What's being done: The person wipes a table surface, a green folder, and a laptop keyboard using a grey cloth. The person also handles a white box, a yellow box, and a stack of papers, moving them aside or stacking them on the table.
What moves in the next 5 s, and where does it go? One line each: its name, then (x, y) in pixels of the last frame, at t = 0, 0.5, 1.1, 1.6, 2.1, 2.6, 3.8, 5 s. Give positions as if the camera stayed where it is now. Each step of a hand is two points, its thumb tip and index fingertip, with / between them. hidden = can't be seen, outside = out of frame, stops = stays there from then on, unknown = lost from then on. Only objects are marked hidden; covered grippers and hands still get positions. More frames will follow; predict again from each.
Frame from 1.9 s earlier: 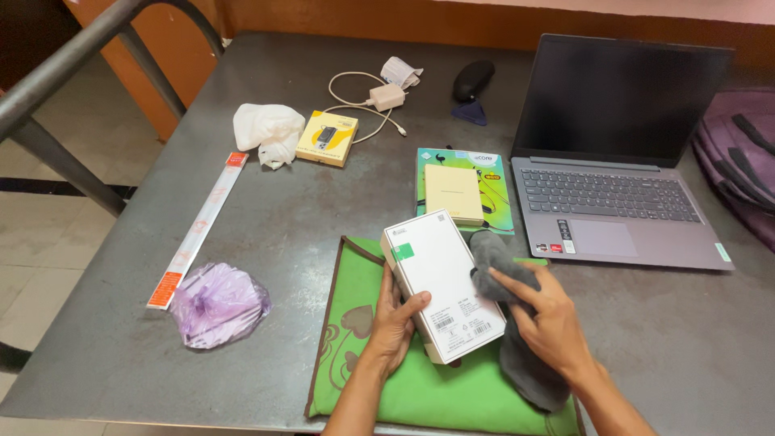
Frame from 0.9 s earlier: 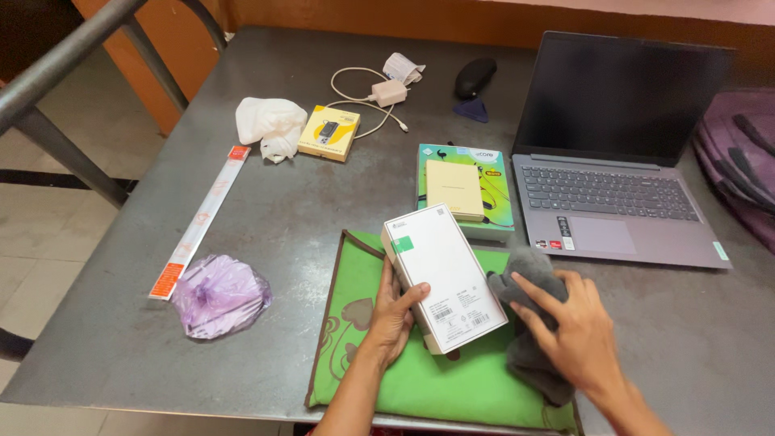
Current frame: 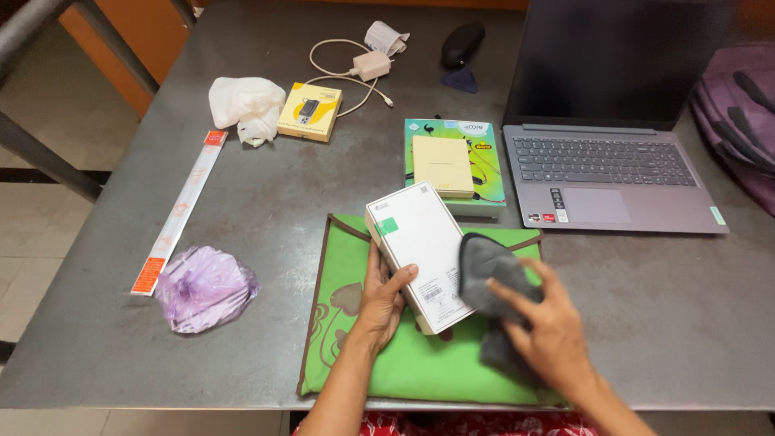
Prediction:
grey cloth: (500, 303) (505, 307) (508, 306) (492, 294) (509, 318) (524, 328) (508, 323) (492, 324)
left hand: (415, 271)/(380, 231) (414, 276)/(381, 237) (413, 278)/(384, 239) (412, 278)/(385, 238) (412, 276)/(385, 236) (413, 277)/(381, 238) (406, 274)/(382, 233) (382, 275)/(380, 236)
right hand: (505, 319)/(492, 282) (505, 320)/(473, 284) (493, 309)/(480, 271) (495, 326)/(465, 285) (501, 347)/(460, 299) (521, 304)/(492, 260) (507, 305)/(496, 279) (483, 302)/(485, 276)

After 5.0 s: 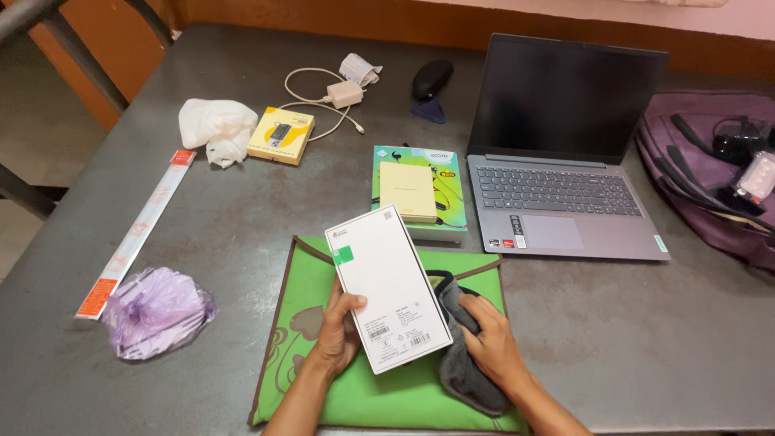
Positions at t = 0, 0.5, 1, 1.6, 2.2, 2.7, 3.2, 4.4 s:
white phone box: (387, 288) (394, 302) (397, 301) (380, 276) (281, 219) (441, 161) (442, 151) (441, 134)
grey cloth: (466, 345) (465, 333) (467, 351) (429, 313) (468, 298) (462, 266) hidden (463, 291)
small yellow box: (281, 134) (281, 134) (281, 134) (281, 134) (281, 134) (281, 134) (281, 134) (312, 127)
left hand: (361, 297)/(359, 259) (362, 282)/(387, 278) (386, 292)/(413, 300) (344, 277)/(307, 282) (264, 232)/(271, 245) (435, 194)/(394, 201) (442, 205)/(400, 184) (320, 164)/(272, 153)
right hand: (458, 324)/(460, 299) (445, 309)/(450, 274) (457, 308)/(469, 250) (413, 323)/(382, 280) (451, 330)/(461, 296) (442, 188)/(471, 165) (457, 179)/(467, 172) (478, 286)/(462, 264)

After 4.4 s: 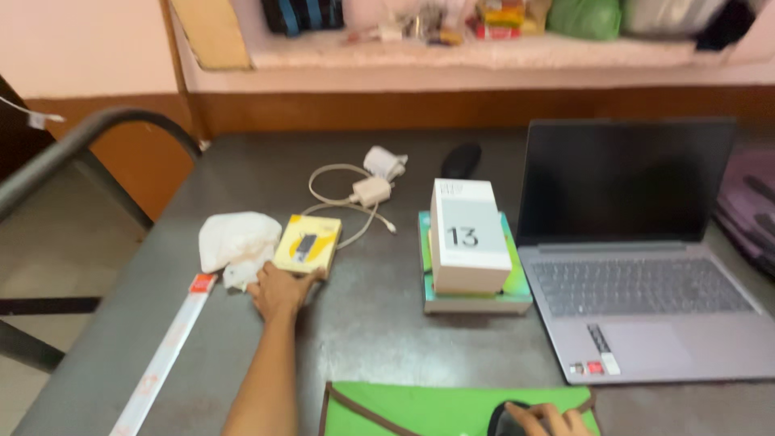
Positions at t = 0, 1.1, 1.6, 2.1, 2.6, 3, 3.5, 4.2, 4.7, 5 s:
grey cloth: (515, 421) outside outside outside outside outside outside outside outside outside
small yellow box: (308, 246) outside outside outside outside outside outside outside outside outside
left hand: (323, 276)/(267, 268) outside/(350, 396) outside outside outside outside outside outside outside outside
right hand: (537, 422)/(511, 390) outside outside outside/(533, 417) outside outside outside outside outside outside/(551, 429)

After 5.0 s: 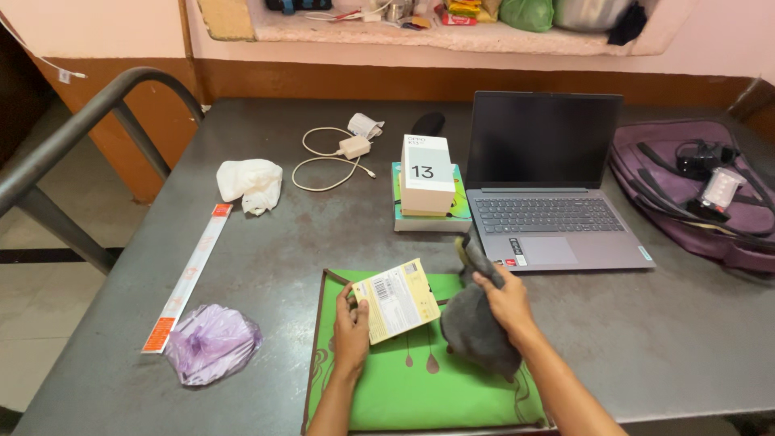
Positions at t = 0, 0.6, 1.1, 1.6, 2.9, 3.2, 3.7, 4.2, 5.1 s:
grey cloth: (481, 315) (527, 275) (593, 272) (593, 272) (593, 272) (593, 272) (593, 272) (494, 291) (410, 250)
small yellow box: (395, 300) (392, 294) (437, 258) (446, 116) (457, 154) stops
green folder: (424, 354) (424, 354) (424, 354) (424, 354) (421, 289) (407, 268) (404, 309) (395, 323) (404, 322)
left hand: (364, 300)/(353, 282) (358, 296)/(345, 284) (404, 253)/(394, 241) (409, 249)/(401, 240) (375, 260)/(366, 230) (361, 278)/(364, 264) (388, 364)/(383, 331) (346, 313)/(331, 292) (324, 297)/(318, 277)
right hand: (474, 281)/(478, 270) (533, 242)/(526, 212) (463, 250)/(462, 234) (462, 142)/(472, 125) (460, 254)/(466, 230) (458, 288)/(452, 274) (494, 265)/(516, 236) (495, 268)/(486, 236) (376, 273)/(385, 245)

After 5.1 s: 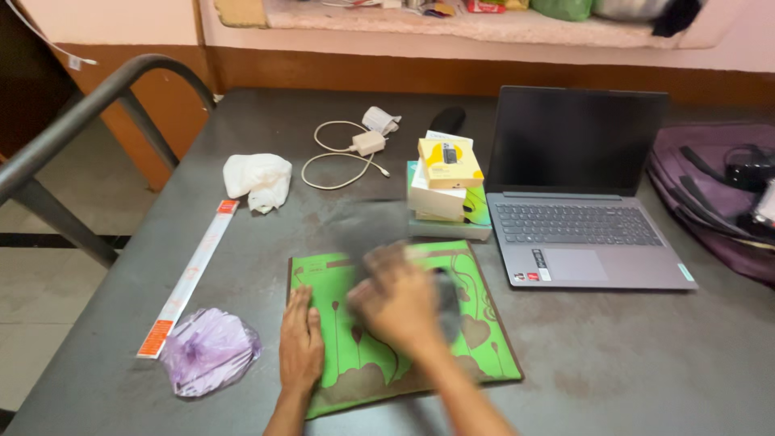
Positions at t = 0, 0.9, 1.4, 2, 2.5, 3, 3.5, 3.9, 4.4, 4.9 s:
grey cloth: (394, 272) (367, 329) (502, 311) (533, 316) (588, 307) (381, 351) (559, 312) (553, 282) stops
green folder: (400, 329) (405, 316) (398, 312) (409, 244) (395, 357) (415, 350) (416, 339) (402, 339) (396, 332) (412, 328)
stack of white papers: hidden hidden hidden hidden hidden hidden hidden hidden (385, 293) (398, 284)
left hand: (312, 310)/(307, 288) (296, 299)/(296, 293) (333, 282)/(320, 283) (387, 239)/(397, 179) outside (303, 428)/(339, 399) (366, 343)/(378, 311) (397, 299)/(393, 292) (370, 255)/(361, 245) (356, 258)/(348, 255)
right hand: (363, 289)/(374, 259) (367, 380)/(351, 356) (471, 340)/(480, 306) (548, 293)/(537, 283) (603, 277)/(598, 261) (395, 399)/(367, 366) (579, 308)/(571, 276) (442, 320)/(446, 301) (398, 345)/(420, 303) (473, 278)/(489, 274)

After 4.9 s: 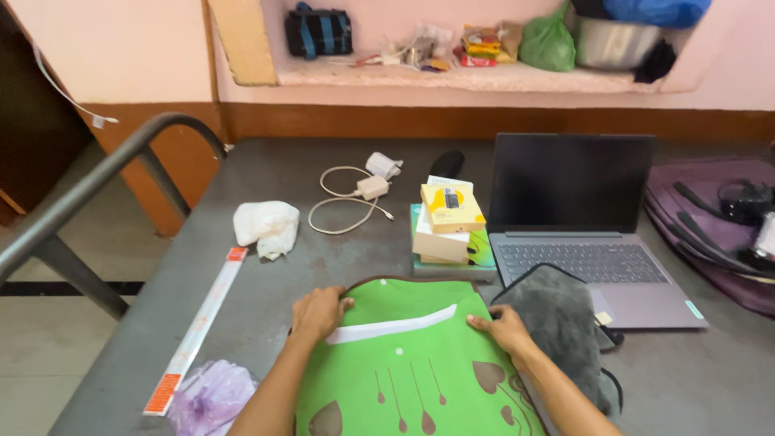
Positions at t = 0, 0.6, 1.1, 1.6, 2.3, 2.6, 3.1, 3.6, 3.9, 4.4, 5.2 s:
green folder: (412, 369) (390, 322) (396, 346) (373, 359) (379, 353) (377, 352) (365, 324) (333, 324) (335, 319) (368, 329) (361, 280)
stack of white papers: (394, 326) (343, 328) (330, 360) (316, 370) (320, 372) (325, 362) (311, 336) (246, 355) (211, 360) (27, 346) (276, 315)
left hand: (351, 300)/(343, 297) (245, 365)/(235, 318) (296, 385)/(272, 368) (303, 361)/(295, 344) (333, 357)/(313, 370) (346, 363)/(323, 351) (344, 362)/(330, 324) (282, 371)/(273, 327) (228, 403)/(225, 347) outside (215, 348)/(216, 319)
right hand: (470, 319)/(486, 314) (385, 207)/(369, 199) (326, 285)/(317, 279) (314, 280)/(302, 271) (427, 313)/(455, 288) (438, 327)/(447, 331) (448, 315)/(443, 320) (417, 293)/(409, 293) (411, 281)/(407, 283) (423, 319)/(423, 304) (377, 314)/(379, 285)

